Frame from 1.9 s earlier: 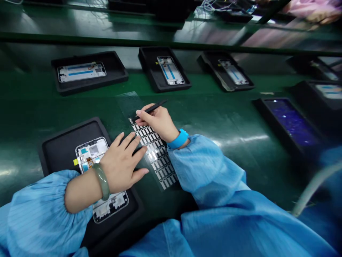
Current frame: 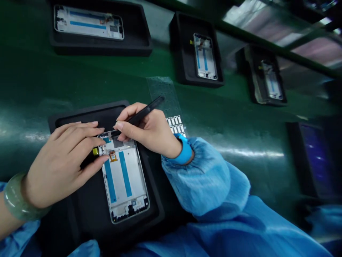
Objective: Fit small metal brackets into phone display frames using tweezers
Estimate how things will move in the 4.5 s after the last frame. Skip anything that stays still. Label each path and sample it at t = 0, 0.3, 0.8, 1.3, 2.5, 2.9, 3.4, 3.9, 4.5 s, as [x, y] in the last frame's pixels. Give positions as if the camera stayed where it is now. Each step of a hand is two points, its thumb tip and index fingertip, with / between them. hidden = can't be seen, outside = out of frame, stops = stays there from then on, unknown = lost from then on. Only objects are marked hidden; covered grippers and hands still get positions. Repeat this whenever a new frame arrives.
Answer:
black tweezers: [140, 116] [140, 116] [139, 117] [140, 118] [146, 108] [143, 108] stops
left hand: [104, 158]/[103, 144] [104, 157]/[104, 143] [104, 157]/[103, 143] [103, 157]/[111, 142] [102, 154]/[109, 141] [102, 154]/[111, 138] stops
right hand: [115, 125]/[120, 122] [115, 125]/[120, 124] [113, 126]/[119, 126] [114, 130]/[118, 125] [122, 108]/[124, 105] [120, 107]/[123, 106] [119, 107]/[123, 107] [120, 107]/[123, 108] [115, 116]/[121, 110]

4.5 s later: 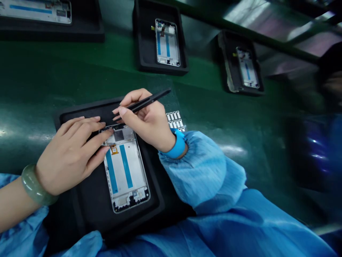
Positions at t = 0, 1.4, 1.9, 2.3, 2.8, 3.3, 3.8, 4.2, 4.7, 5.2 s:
black tweezers: [142, 104] [137, 116] [136, 115] [137, 115] [136, 117] [136, 117] [135, 120] [134, 120] [142, 113] [145, 118]
right hand: [116, 110]/[122, 105] [116, 121]/[117, 118] [115, 120]/[117, 118] [114, 120]/[117, 118] [115, 120]/[116, 119] [115, 121]/[117, 119] [116, 123]/[115, 122] [115, 122]/[114, 121] [118, 118]/[122, 115] [121, 122]/[124, 111]

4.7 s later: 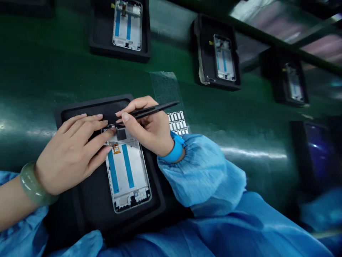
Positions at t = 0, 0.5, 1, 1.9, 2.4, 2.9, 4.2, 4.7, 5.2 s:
black tweezers: [145, 113] [149, 118] [148, 118] [143, 117] [137, 121] [137, 119] [144, 119] [157, 102] [154, 104]
right hand: [121, 117]/[124, 113] [124, 121]/[127, 110] [126, 121]/[123, 115] [120, 121]/[123, 117] [118, 123]/[117, 121] [118, 121]/[118, 119] [122, 122]/[121, 118] [132, 106]/[134, 105] [127, 108]/[130, 106]

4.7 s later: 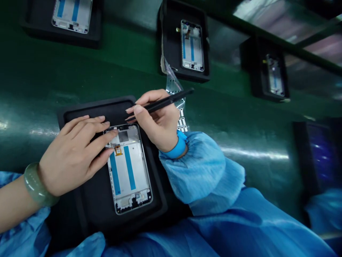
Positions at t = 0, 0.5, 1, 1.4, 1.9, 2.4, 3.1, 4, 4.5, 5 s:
black tweezers: [159, 104] [156, 106] [154, 103] [153, 107] [143, 113] [140, 114] [137, 122] [136, 118] [149, 93] [133, 104]
black tray with phone frame: [115, 168] [115, 168] [115, 168] [115, 168] [115, 168] [115, 168] [115, 168] [115, 168] [115, 168] [126, 175]
left hand: [110, 149]/[116, 133] [109, 149]/[116, 133] [109, 149]/[116, 134] [108, 148]/[116, 133] [109, 148]/[116, 133] [109, 149]/[116, 133] [110, 149]/[115, 132] [109, 148]/[115, 132] [108, 144]/[114, 131] [103, 130]/[112, 117]
right hand: [134, 108]/[136, 106] [129, 110]/[132, 108] [129, 107]/[131, 105] [126, 112]/[128, 109] [120, 117]/[121, 115] [120, 117]/[121, 115] [118, 121]/[115, 121] [118, 121]/[117, 120] [142, 97]/[134, 93] [133, 107]/[131, 101]

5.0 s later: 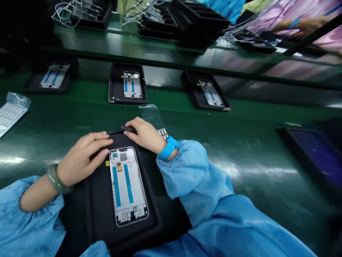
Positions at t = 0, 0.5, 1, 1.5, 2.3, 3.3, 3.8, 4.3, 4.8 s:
black tweezers: [127, 129] [153, 101] [112, 72] [177, 86] [200, 127] [202, 127] [203, 126] [199, 129] [187, 134]
clear sheet of metal brackets: [158, 127] [158, 127] [158, 127] [158, 127] [158, 127] [158, 127] [158, 127] [158, 127] [196, 159]
black tray with phone frame: [123, 187] [111, 142] [82, 83] [59, 86] [59, 86] hidden hidden hidden hidden
black tray with phone frame: [52, 75] [52, 75] [42, 62] [92, 139] [135, 180] stops
left hand: [104, 149]/[111, 139] [69, 94]/[66, 89] [46, 87]/[40, 79] [85, 188]/[107, 170] [176, 175]/[177, 161] [177, 155]/[179, 143] [178, 156]/[180, 143] [179, 157]/[180, 143] [178, 148]/[171, 131]
right hand: [127, 131]/[125, 127] [145, 105]/[145, 103] [108, 81]/[111, 81] [173, 75]/[166, 92] [186, 126]/[188, 128] [188, 129]/[188, 129] [195, 125]/[190, 129] [188, 129]/[185, 134] [182, 138]/[177, 129]

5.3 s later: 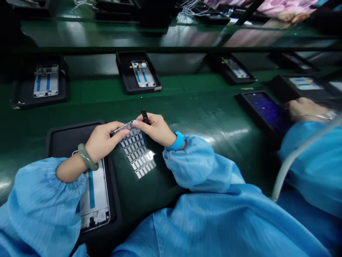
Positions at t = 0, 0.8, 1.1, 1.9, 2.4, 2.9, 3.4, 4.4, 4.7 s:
black tweezers: [146, 120] [146, 121] [146, 123] [142, 131] [143, 131] [148, 124] [153, 117] [152, 118] [148, 123]
clear sheet of metal brackets: [136, 148] [137, 153] [138, 153] [140, 165] [143, 169] [141, 160] [140, 146] [140, 150] [140, 154]
left hand: [129, 130]/[129, 129] [129, 126]/[127, 129] [127, 123]/[125, 133] [126, 141]/[126, 139] [128, 138]/[118, 149] [127, 126]/[128, 140] [126, 129]/[121, 127] [119, 131]/[119, 127] [119, 133]/[120, 135]
right hand: [131, 123]/[134, 126] [132, 125]/[134, 130] [132, 125]/[135, 130] [127, 136]/[129, 140] [128, 141]/[134, 143] [132, 130]/[134, 133] [136, 121]/[139, 126] [135, 123]/[140, 128] [133, 125]/[138, 129]

